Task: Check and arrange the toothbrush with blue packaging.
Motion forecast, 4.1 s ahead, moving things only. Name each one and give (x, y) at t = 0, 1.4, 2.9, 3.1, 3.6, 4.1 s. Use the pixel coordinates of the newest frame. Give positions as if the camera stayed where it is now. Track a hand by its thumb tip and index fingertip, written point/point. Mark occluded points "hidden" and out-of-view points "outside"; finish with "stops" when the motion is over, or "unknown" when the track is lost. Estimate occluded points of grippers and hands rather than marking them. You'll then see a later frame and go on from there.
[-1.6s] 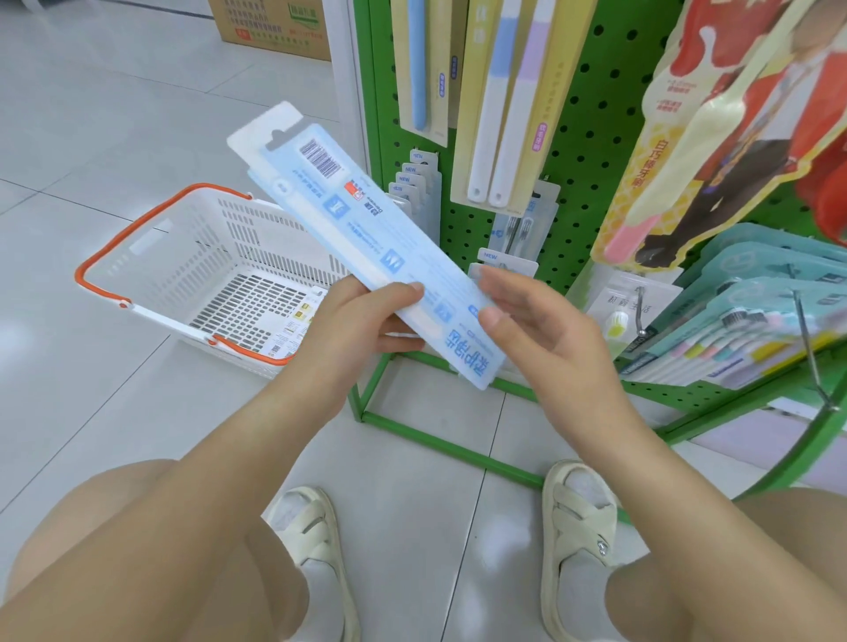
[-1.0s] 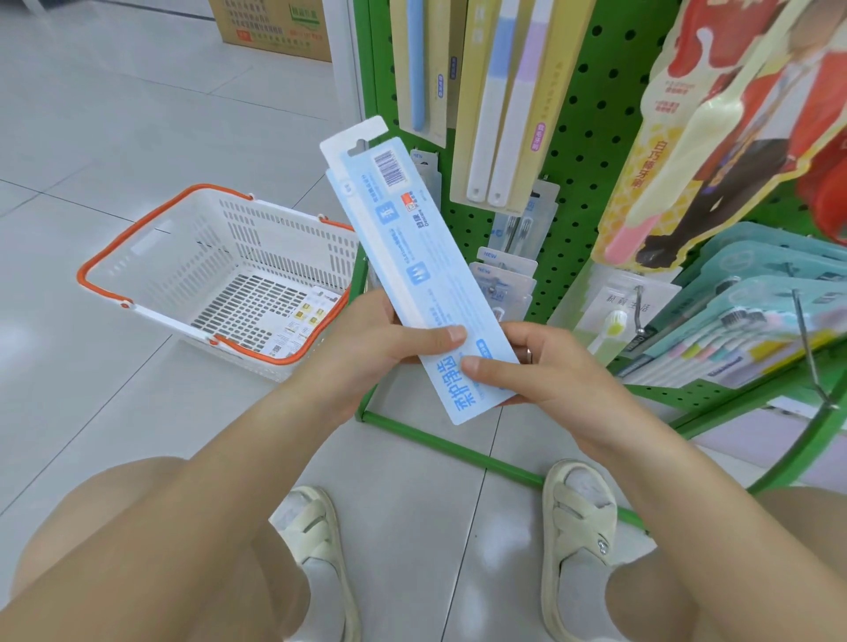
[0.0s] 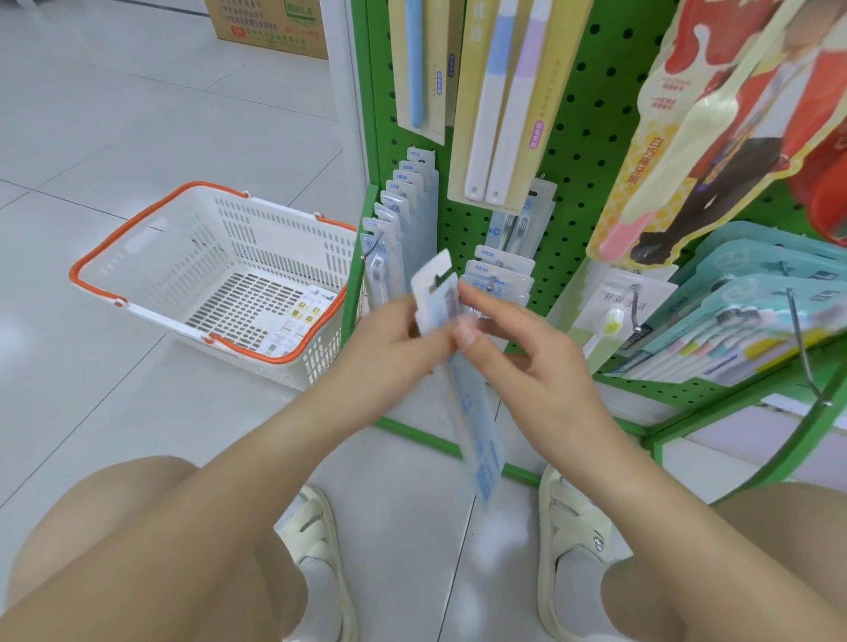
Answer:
blue twin toothbrush pack: (461, 377) (558, 336) (516, 248) stops
blue twin toothbrush pack: (524, 228) (524, 228) (523, 221) (523, 220) (529, 226) (529, 299)
left hand: (480, 319)/(477, 319) (489, 251)/(495, 234) (487, 249)/(491, 220) stops
right hand: (452, 327)/(450, 278) (593, 303)/(573, 314) (546, 206)/(562, 207) (541, 207)/(549, 201) (527, 215)/(541, 218) (535, 293)/(544, 294)

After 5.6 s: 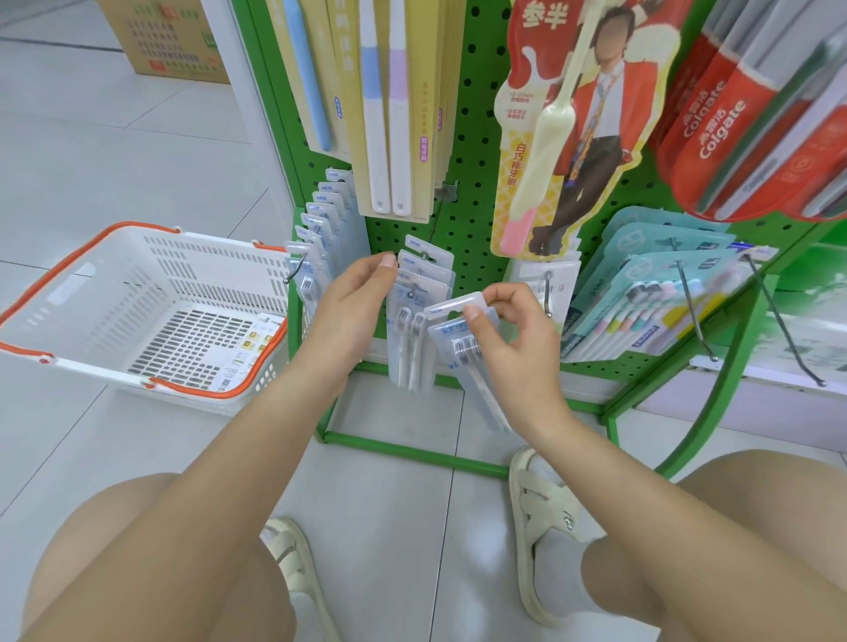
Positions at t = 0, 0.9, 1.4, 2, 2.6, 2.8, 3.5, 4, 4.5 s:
blue twin toothbrush pack: (476, 364) (390, 369) (396, 395) (391, 402) (399, 352) (397, 355) (306, 235) (295, 263) (313, 261)
left hand: (389, 255)/(396, 249) (410, 377)/(406, 354) (360, 307)/(342, 322) (390, 328)/(334, 369) (398, 343)/(339, 381) (409, 372)/(331, 399) (305, 266)/(311, 330) (352, 277)/(350, 336) (364, 291)/(374, 311)
right hand: (463, 302)/(473, 300) (412, 243)/(411, 260) (406, 260)/(430, 323) (400, 274)/(429, 338) (458, 252)/(416, 256) (458, 248)/(412, 255) (386, 327)/(355, 311) (391, 312)/(372, 282) (407, 295)/(378, 308)

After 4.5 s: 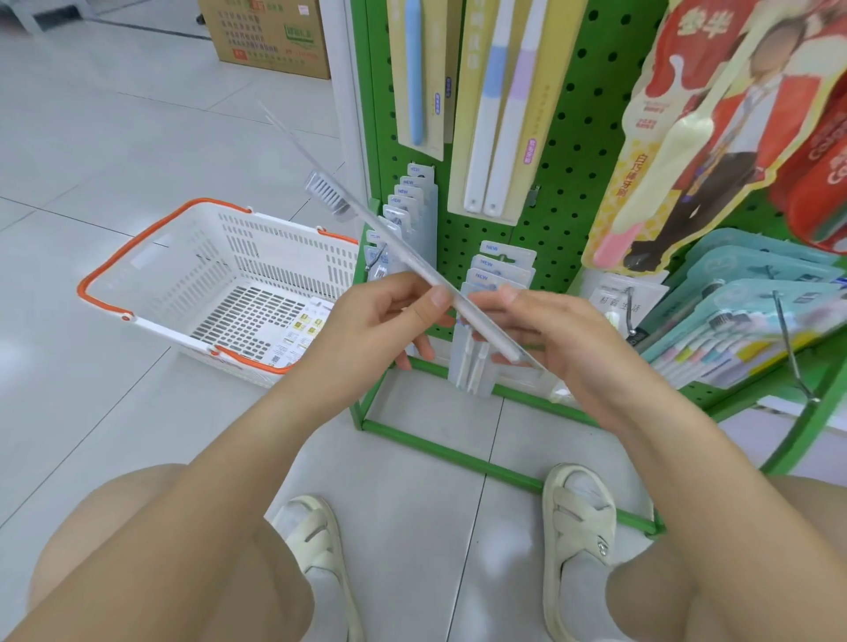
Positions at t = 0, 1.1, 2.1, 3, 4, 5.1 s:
blue twin toothbrush pack: (408, 252) (443, 331) (447, 352) (536, 371) (535, 281) (522, 245)
left hand: (455, 286)/(459, 307) (441, 306)/(435, 280) (473, 296)/(436, 216) (477, 263)/(464, 235) (505, 265)/(517, 233) (495, 248)/(498, 227)
right hand: (497, 294)/(460, 304) (453, 361)/(437, 345) (466, 336)/(451, 344) (556, 321)/(528, 319) (552, 261)/(532, 266) (533, 240)/(522, 224)

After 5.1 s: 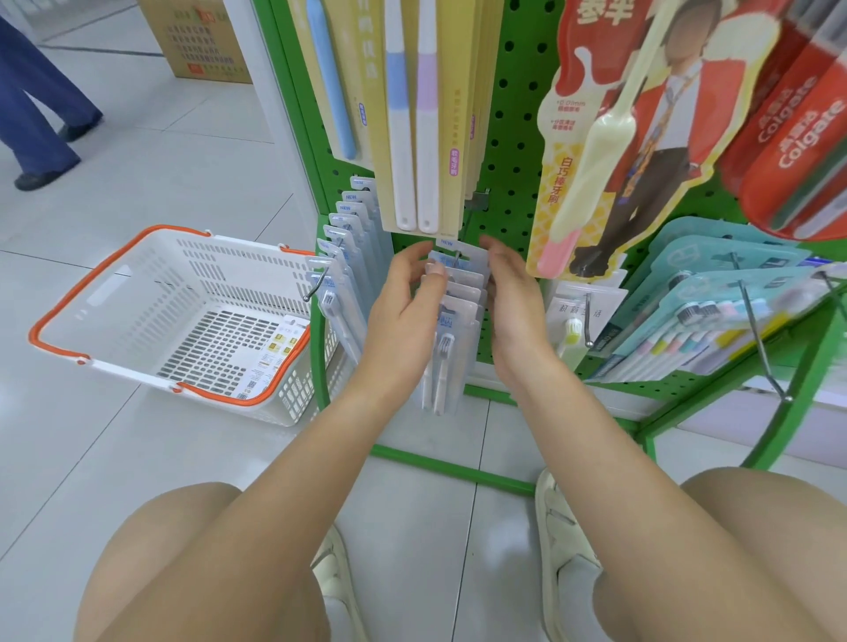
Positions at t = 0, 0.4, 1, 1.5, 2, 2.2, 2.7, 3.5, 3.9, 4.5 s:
blue twin toothbrush pack: (461, 267) (461, 267) (482, 219) (484, 218) hidden hidden hidden hidden hidden hidden
blue twin toothbrush pack: (470, 257) (462, 253) (483, 205) (485, 203) hidden hidden hidden hidden hidden hidden
bunch of blue twin toothbrush packs: (450, 347) (446, 338) (468, 270) (465, 275) (427, 275) stops
blue single toothbrush pack: (336, 315) (336, 315) (336, 315) (336, 315) (336, 315) (336, 315) (334, 317) (322, 410) (336, 409) (310, 327)
left hand: (440, 264)/(442, 240) (486, 352)/(421, 267) (489, 258)/(452, 231) (490, 291)/(437, 228) (314, 300)/(334, 303) (267, 254)/(286, 238) (306, 262)/(309, 264) (274, 245)/(317, 281) (311, 303)/(323, 308) (210, 237)/(226, 238)
right hand: (484, 249)/(471, 232) (462, 323)/(485, 284) (479, 276)/(488, 253) (481, 295)/(505, 270) (360, 307)/(360, 283) (336, 279)/(322, 228) (342, 261)/(341, 250) (335, 259)/(330, 284) (355, 242)/(353, 279) (289, 336)/(278, 322)

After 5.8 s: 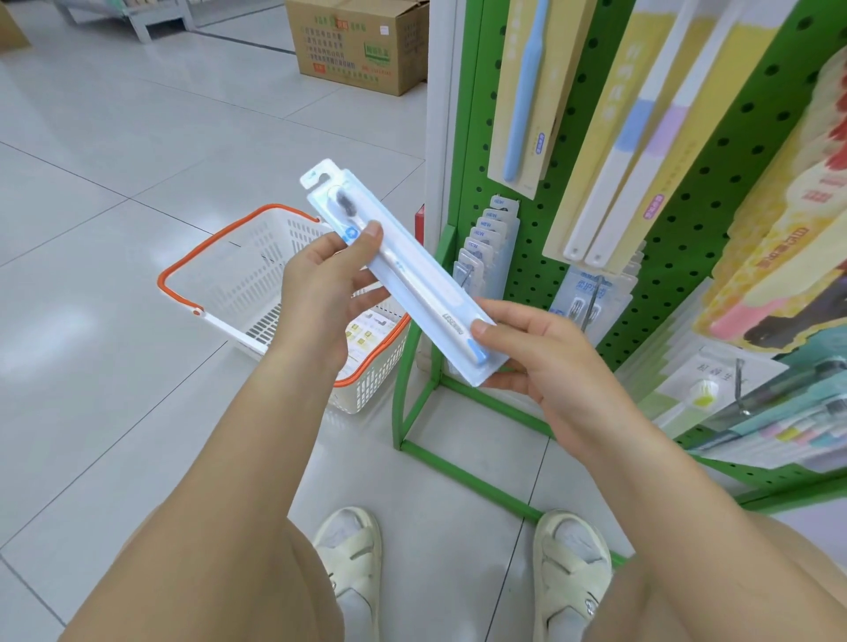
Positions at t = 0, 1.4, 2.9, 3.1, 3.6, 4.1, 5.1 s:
blue single toothbrush pack: (404, 274) (401, 265) (421, 276) (428, 267) (455, 346) (466, 389) (460, 373)
left hand: (380, 228)/(382, 236) (349, 193)/(391, 242) (418, 256)/(408, 248) (378, 208)/(380, 236) (443, 266)/(436, 301) (433, 284)/(437, 311) (443, 292)/(447, 297)
right hand: (469, 324)/(451, 303) (457, 337)/(435, 311) (438, 364)/(463, 280) (458, 326)/(438, 314) (470, 314)/(458, 311) (478, 308)/(475, 315) (466, 303)/(466, 307)

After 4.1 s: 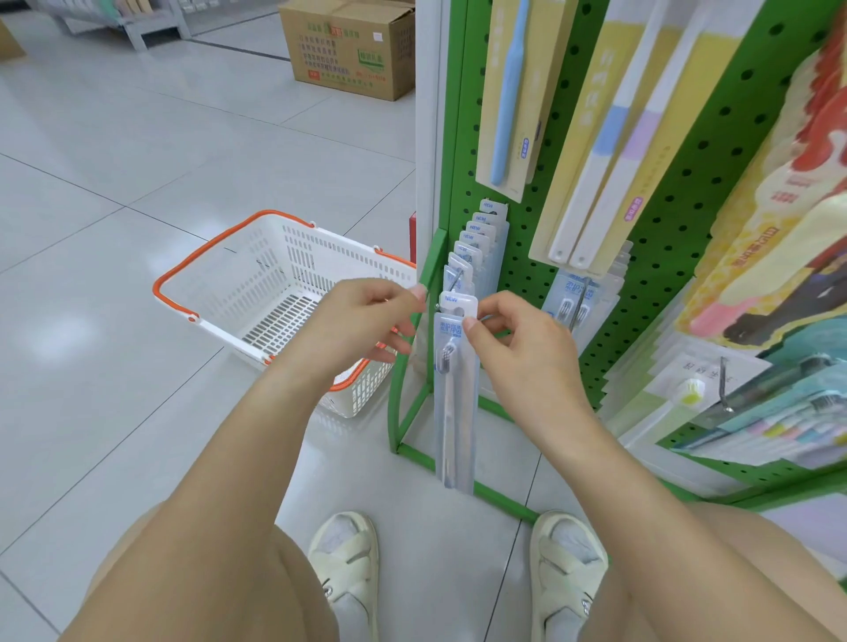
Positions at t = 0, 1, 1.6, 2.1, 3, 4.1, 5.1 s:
blue single toothbrush pack: (455, 390) (450, 376) (433, 367) (434, 355) (437, 351) hidden (439, 302)
blue single toothbrush pack: (454, 279) (454, 279) (454, 279) (455, 316) (474, 426) (429, 368) (401, 324)
left hand: (421, 288)/(426, 314) (432, 295)/(435, 300) (428, 292)/(430, 298) (429, 287)/(437, 289) (428, 285)/(434, 290) (403, 247)/(418, 254) (360, 229)/(365, 230)
right hand: (466, 311)/(463, 317) (455, 306)/(456, 310) (447, 306)/(449, 306) (466, 265)/(468, 264) (481, 359)/(468, 336) (420, 330)/(418, 345) (418, 360)/(407, 338)

